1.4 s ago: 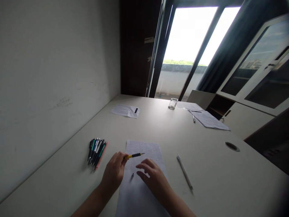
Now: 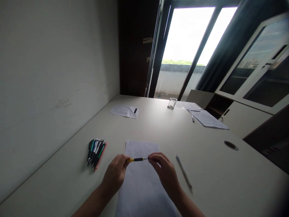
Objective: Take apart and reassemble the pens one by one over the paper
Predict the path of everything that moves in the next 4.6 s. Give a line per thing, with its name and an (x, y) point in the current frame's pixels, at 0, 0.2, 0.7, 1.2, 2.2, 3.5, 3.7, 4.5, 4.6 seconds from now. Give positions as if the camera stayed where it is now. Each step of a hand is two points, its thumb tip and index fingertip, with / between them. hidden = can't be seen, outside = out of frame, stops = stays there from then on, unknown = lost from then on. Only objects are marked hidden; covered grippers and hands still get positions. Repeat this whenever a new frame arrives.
yellow pen with black grip: (132, 160) (132, 160) (133, 161) (134, 162) (135, 165) (137, 168) stops
left hand: (127, 162)/(131, 162) (127, 162)/(131, 162) (128, 163)/(132, 163) (129, 164)/(133, 165) (129, 167)/(134, 167) (132, 170)/(136, 169) stops
right hand: (151, 160)/(150, 160) (150, 161)/(149, 161) (149, 161)/(148, 161) (148, 163)/(146, 163) (148, 163)/(149, 175) (152, 169)/(151, 172) (152, 169)/(151, 174) (149, 173)/(150, 173) (149, 172)/(150, 173)

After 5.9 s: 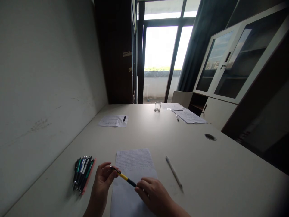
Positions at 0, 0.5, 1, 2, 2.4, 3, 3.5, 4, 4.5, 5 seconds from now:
yellow pen with black grip: (124, 177) (117, 174) (114, 174) (113, 175) (127, 188) (163, 165) (156, 160) stops
silver pen tip cone: hidden (131, 185) (127, 186) (125, 189) (136, 177) (148, 165) stops
left hand: (115, 171)/(110, 164) (109, 169)/(105, 166) (107, 167)/(102, 162) (106, 167)/(102, 162) (121, 179)/(120, 170) (131, 190)/(138, 190) (139, 183)/(147, 177) stops
right hand: (137, 188)/(138, 192) (137, 191)/(134, 187) (143, 178)/(139, 183) (141, 180)/(138, 187) (129, 206)/(130, 200) (151, 161)/(152, 166) (146, 160)/(149, 165) stops

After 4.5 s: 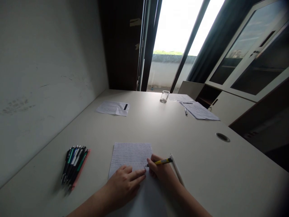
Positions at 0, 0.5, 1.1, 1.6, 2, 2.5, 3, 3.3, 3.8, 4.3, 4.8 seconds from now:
yellow pen with black grip: (159, 162) (159, 162) (159, 162) (159, 162) (159, 162) (163, 157) (159, 158) stops
silver pen tip cone: (147, 166) (147, 165) (147, 165) (147, 166) (147, 166) (158, 173) (160, 178) (160, 179) (161, 178) (162, 180) (162, 181)
right hand: (148, 160)/(151, 167) (148, 159)/(151, 166) (149, 159)/(151, 166) (148, 159)/(151, 167) (148, 159)/(152, 167) (155, 154)/(158, 162) (154, 156)/(160, 142) (154, 158)/(158, 143) (156, 157)/(160, 142) (156, 156)/(159, 143) (155, 157)/(157, 144)

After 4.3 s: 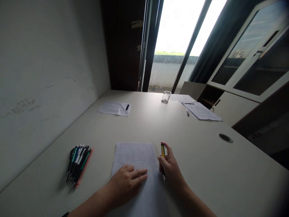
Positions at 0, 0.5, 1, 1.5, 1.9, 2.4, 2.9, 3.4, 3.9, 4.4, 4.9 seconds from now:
yellow pen with black grip: (163, 157) (162, 158) (161, 158) (172, 168) (187, 171) (186, 173) (189, 175) stops
silver pen tip cone: (165, 179) (164, 180) (163, 179) (175, 191) (195, 193) stops
pink pen: (84, 168) (84, 168) (84, 168) (84, 168) (84, 168) (84, 168) (86, 166) (87, 164) (95, 166) (105, 170) (112, 163)
left hand: (139, 185)/(148, 178) (139, 184)/(148, 178) (139, 185)/(148, 178) (138, 186)/(148, 179) (138, 185)/(147, 180) (138, 185)/(147, 180) (98, 162)/(100, 162) (86, 165)/(84, 168) (95, 169)/(92, 175) (107, 172)/(107, 169) (115, 164)/(104, 145)
right hand: (159, 156)/(161, 143) (158, 156)/(160, 144) (157, 155)/(161, 142) (168, 161)/(169, 148) (181, 164)/(178, 151) (179, 164)/(176, 153) (185, 163)/(181, 154) (188, 167)/(184, 158) (185, 171)/(179, 162) (178, 176)/(171, 166) (174, 179)/(166, 168)

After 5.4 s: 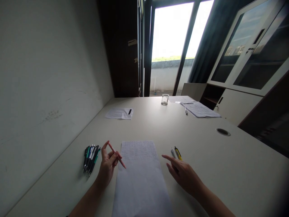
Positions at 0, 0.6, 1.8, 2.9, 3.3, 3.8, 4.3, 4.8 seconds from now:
pink pen: (117, 155) (118, 154) (137, 164) (137, 165) stops
pink pen tip cone: (125, 167) (126, 166) (150, 166) stops
left hand: (118, 152)/(110, 142) (118, 152)/(110, 142) (129, 164)/(130, 163) (129, 167)/(130, 173) stops
right hand: (169, 164)/(162, 157) (166, 166)/(159, 161) (152, 167)/(151, 174) (152, 166)/(150, 166) (153, 165)/(151, 170) stops

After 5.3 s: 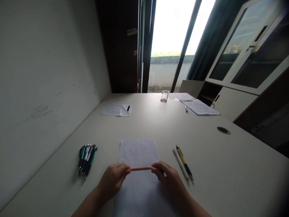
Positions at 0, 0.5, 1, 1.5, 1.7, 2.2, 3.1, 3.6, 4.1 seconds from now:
pink pen: (137, 169) (137, 169) (137, 169) (137, 168) (137, 168) (133, 164) (121, 154) stops
pink pen tip cone: (153, 168) (153, 167) (153, 168) (153, 167) (154, 166) (155, 162) (127, 171) (126, 172) (126, 173)
left hand: (129, 170)/(130, 175) (129, 170)/(130, 175) (129, 170)/(130, 175) (128, 170)/(130, 175) (128, 169)/(130, 175) (125, 166)/(127, 172) (113, 157)/(115, 162) stops
right hand: (153, 168)/(152, 171) (154, 168)/(153, 170) (154, 169)/(153, 169) (155, 167)/(154, 170) (156, 168)/(154, 170) (158, 165)/(157, 166) (129, 172)/(128, 173) (129, 173)/(127, 172) (139, 153)/(138, 151)

